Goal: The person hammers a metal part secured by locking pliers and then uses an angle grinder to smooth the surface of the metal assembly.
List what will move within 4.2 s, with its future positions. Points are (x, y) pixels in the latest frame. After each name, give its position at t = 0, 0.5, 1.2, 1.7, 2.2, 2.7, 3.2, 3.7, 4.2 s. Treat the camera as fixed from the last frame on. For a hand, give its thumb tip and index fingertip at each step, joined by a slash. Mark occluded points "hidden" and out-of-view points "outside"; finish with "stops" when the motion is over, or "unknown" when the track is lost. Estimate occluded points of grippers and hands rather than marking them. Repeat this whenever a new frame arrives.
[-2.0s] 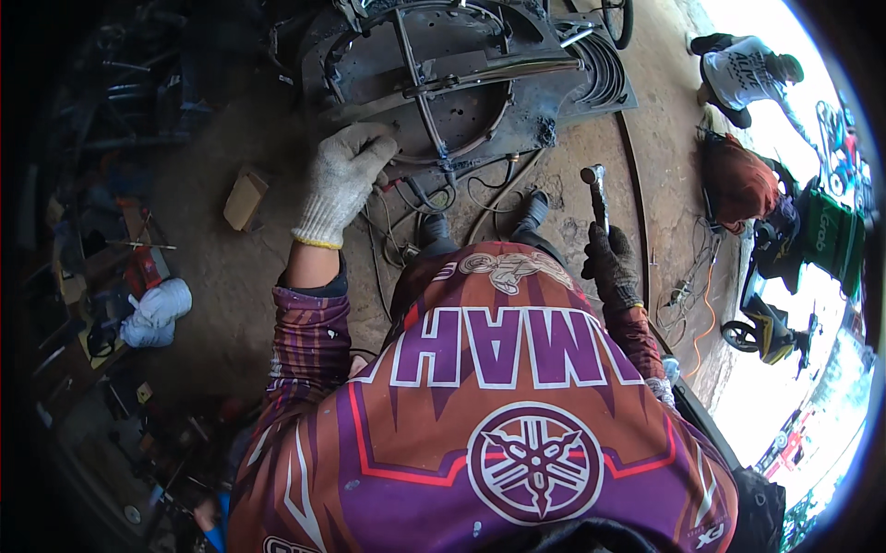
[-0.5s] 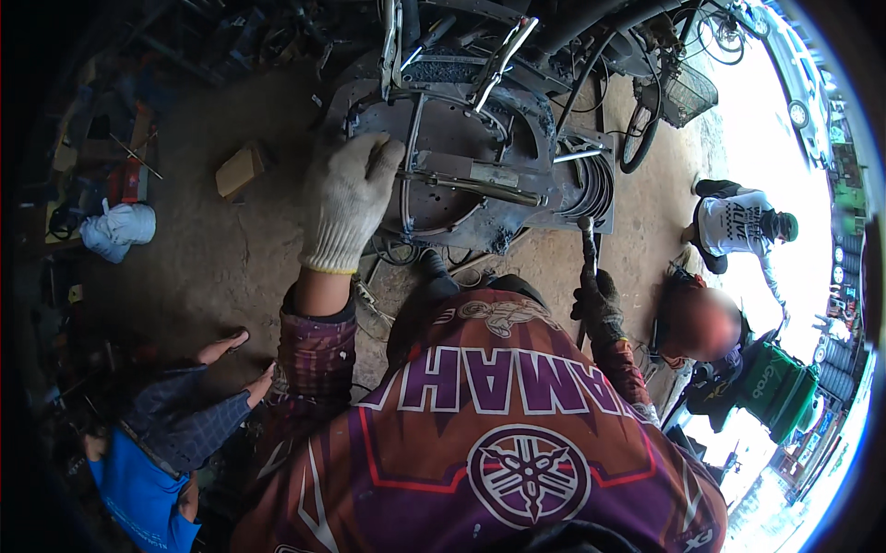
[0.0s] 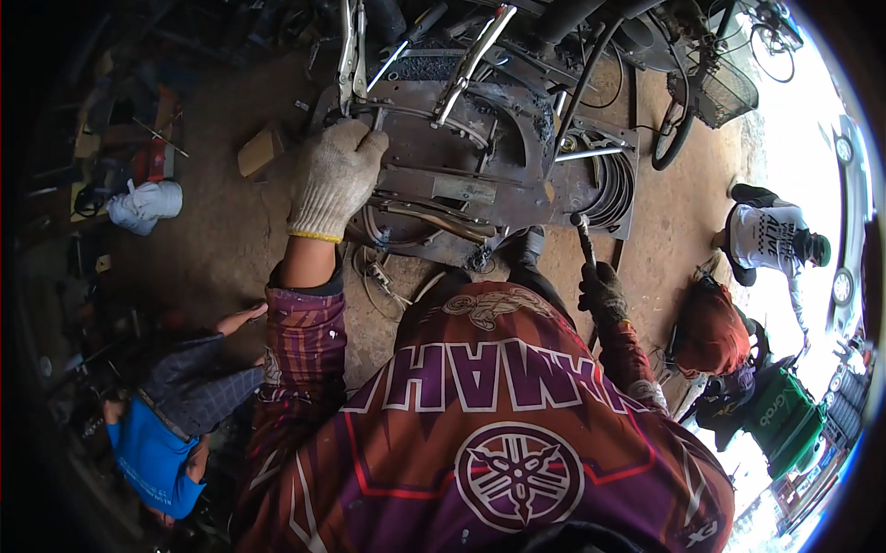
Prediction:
metal-handled ball-peen hammer: (587, 253) (603, 205) (572, 173) (483, 188) (401, 203) (415, 198) (394, 198) (397, 204) (413, 196)
left hand: (377, 136)/(362, 145) (354, 140)/(342, 150) (370, 141)/(354, 145) (384, 149)/(371, 154) (392, 150)/(381, 168) (392, 152)/(381, 168) (391, 152)/(380, 166) (396, 154)/(382, 164) (387, 152)/(377, 165)
right hand: (585, 263)/(583, 272) (598, 227)/(597, 230) (567, 201)/(558, 174) (494, 169)/(459, 195) (400, 204)/(388, 213) (395, 223)/(392, 217) (377, 222)/(383, 209) (400, 204)/(388, 202) (409, 213)/(398, 214)

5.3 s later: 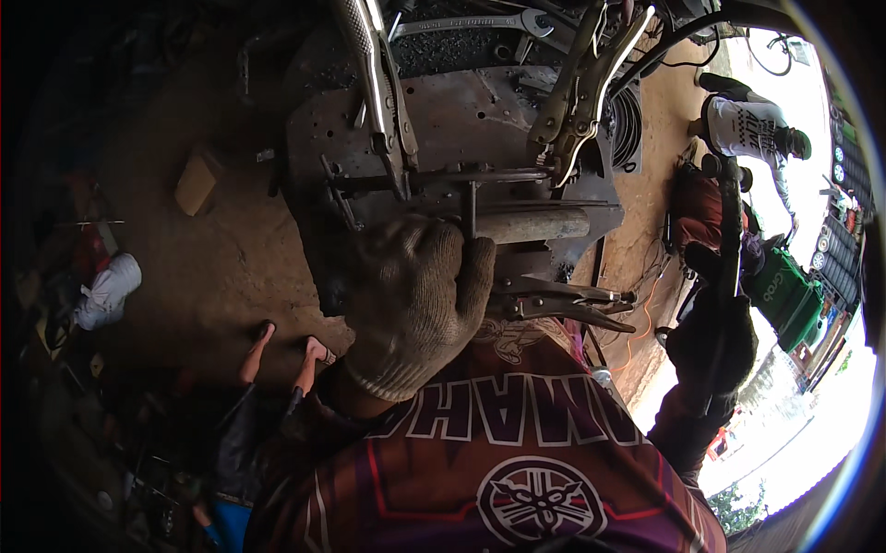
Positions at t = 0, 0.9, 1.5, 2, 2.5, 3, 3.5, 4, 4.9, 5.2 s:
metal-handled ball-peen hammer: (730, 256) (694, 278) (722, 270) (735, 267) (729, 264) (726, 265) (732, 261) (729, 258) (630, 158) (610, 124)
left hand: (481, 237)/(455, 253) (382, 185)/(375, 168) (364, 204)/(352, 171) (355, 202)/(348, 172) (397, 196)/(391, 173) (399, 198)/(385, 181) (383, 196)/(363, 164) (375, 210)/(351, 158) (351, 178)/(345, 165) (337, 181)/(332, 165)
right hand: (713, 301)/(701, 285) (710, 329)/(668, 285) (704, 314)/(694, 308) (714, 306)/(714, 310) (706, 311)/(699, 315) (707, 305)/(698, 313) (704, 300)/(701, 310) (703, 295)/(709, 271) (626, 175)/(627, 164) (600, 138)/(610, 133)

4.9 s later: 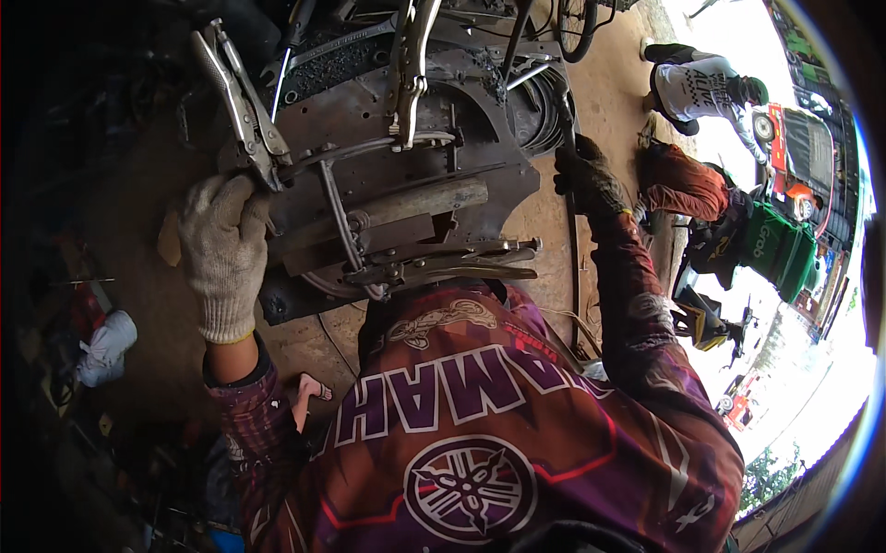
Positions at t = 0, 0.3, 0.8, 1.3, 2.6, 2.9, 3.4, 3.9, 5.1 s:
metal-handled ball-peen hammer: (569, 135) (554, 110) (541, 120) (548, 124) stops
silver locking pliers: (244, 108) (244, 108) (244, 108) (244, 108) (289, 117) (306, 105) (306, 98) (296, 102) (637, 198)
left hand: (266, 191)/(259, 181) (256, 196)/(250, 183) (249, 204)/(243, 190) (281, 198)/(272, 189) (248, 82)/(260, 36) (245, 52)/(276, 16) (244, 48)/(280, 10) (280, 124)/(278, 101) (355, 189)/(327, 203)
right hand: (561, 150)/(563, 140) (538, 125)/(550, 119) (537, 128)/(541, 126) (657, 19)/outside (201, 32)/(225, 21) (206, 25)/(227, 12) (227, 13)/outside (259, 4)/outside (830, 240)/(799, 101)

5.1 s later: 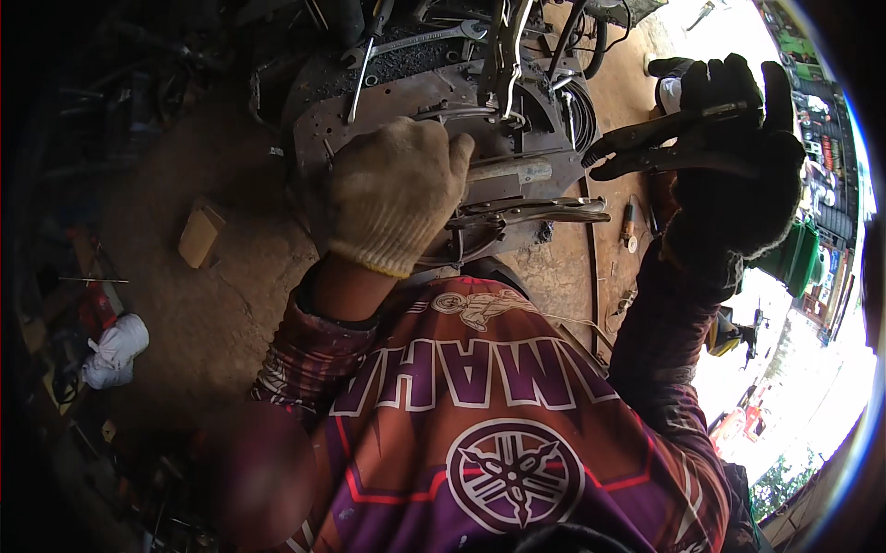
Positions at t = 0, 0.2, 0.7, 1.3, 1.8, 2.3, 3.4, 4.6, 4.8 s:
silver locking pliers: (671, 142) (677, 165) (597, 152) (543, 123) (534, 121) (547, 122) stops
left hand: (447, 148)/(422, 157) (444, 134)/(410, 153) (412, 142)/(384, 146) (420, 151)/(387, 156) (383, 149)/(363, 161) (401, 128)/(368, 140) (404, 129)/(372, 137) (415, 133)/(381, 149) (413, 134)/(375, 142)
right hand: (797, 147)/(761, 70) (766, 165)/(744, 107) (628, 141)/(627, 140) (560, 106)/(557, 98) (557, 113)/(563, 99) (571, 154)/(576, 139) (561, 151)/(563, 137) (570, 163)/(568, 155) (566, 166)/(564, 156)

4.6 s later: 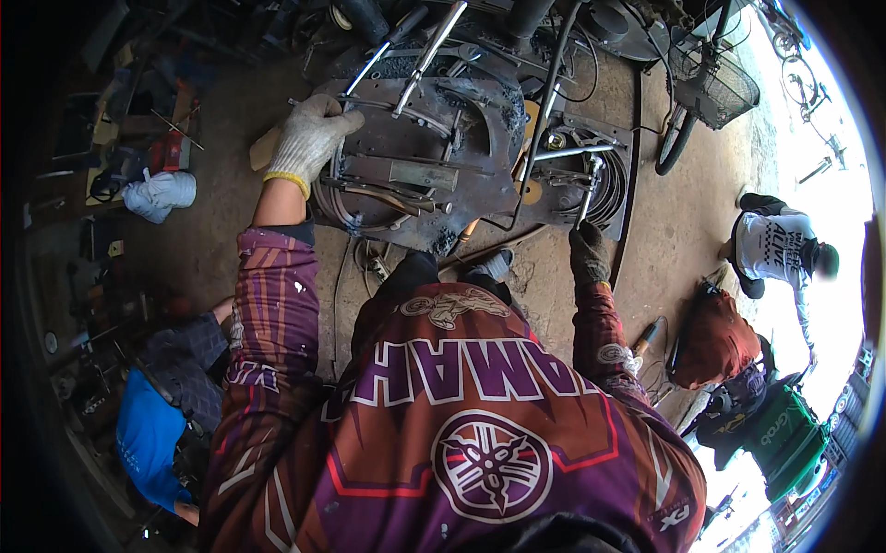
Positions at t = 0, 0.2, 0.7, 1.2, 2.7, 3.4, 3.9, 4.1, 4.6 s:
orange angle grinder: (525, 155) (525, 155) (525, 155) (525, 155) (525, 155) (507, 154) (512, 189) (502, 227) (504, 301)
left hand: (360, 117)/(342, 124) (355, 117)/(341, 117) (361, 116)/(356, 126) (366, 113)/(357, 126) (307, 161)/(282, 153) (506, 179)/(494, 170) (514, 209)/(494, 191) (514, 238)/(486, 222) (513, 311)/(493, 293)
right hand: (574, 231)/(581, 224) (571, 233)/(578, 225) (573, 239)/(578, 233) (566, 271)/(574, 264) (609, 239)/(607, 242) (642, 297)/(640, 298) (638, 286)/(635, 285) (620, 290)/(617, 288) (609, 301)/(609, 292)

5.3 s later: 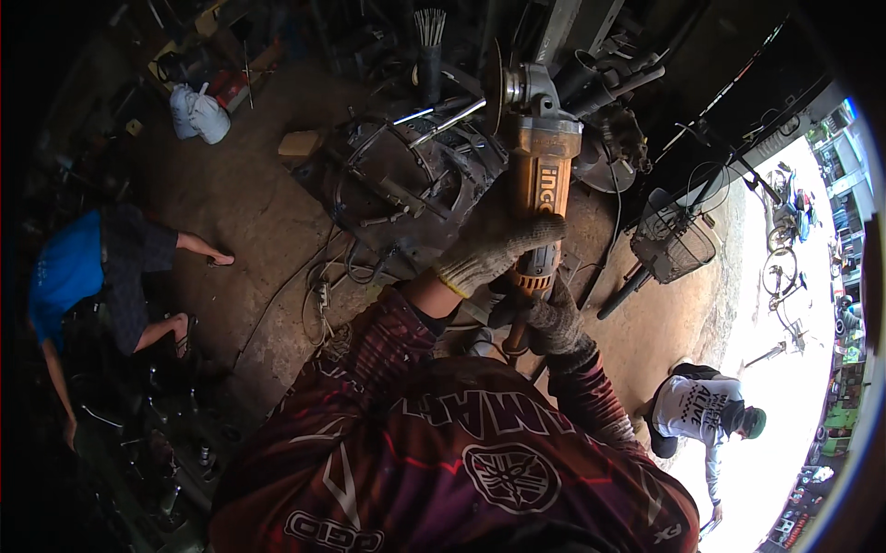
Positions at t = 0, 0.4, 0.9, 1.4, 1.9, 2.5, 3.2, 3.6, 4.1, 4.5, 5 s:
orange angle grinder: (541, 187) (533, 160) (487, 120) (473, 125) (471, 130) (465, 166) (212, 221) (183, 193) (245, 102) (285, 67) (315, 61)
left hand: (566, 232)/(555, 178) (563, 194)/(553, 159) (523, 130)/(505, 122) (499, 122)/(496, 127) (495, 131)/(496, 143) (431, 151)/(453, 150) (194, 191)/(230, 163) (179, 164)/(205, 143) (241, 108)/(277, 98) (270, 71)/(318, 71) (303, 67)/(350, 75)
right hand: (527, 310)/(516, 265) (540, 278)/(526, 246) (499, 229)/(529, 172) (526, 207)/(531, 167) (510, 218)/(525, 176) (469, 223)/(448, 201) (414, 290)/(413, 271) (335, 293)/(345, 269) (216, 181)/(232, 153) (234, 139)/(262, 106) (263, 95)/(296, 81)

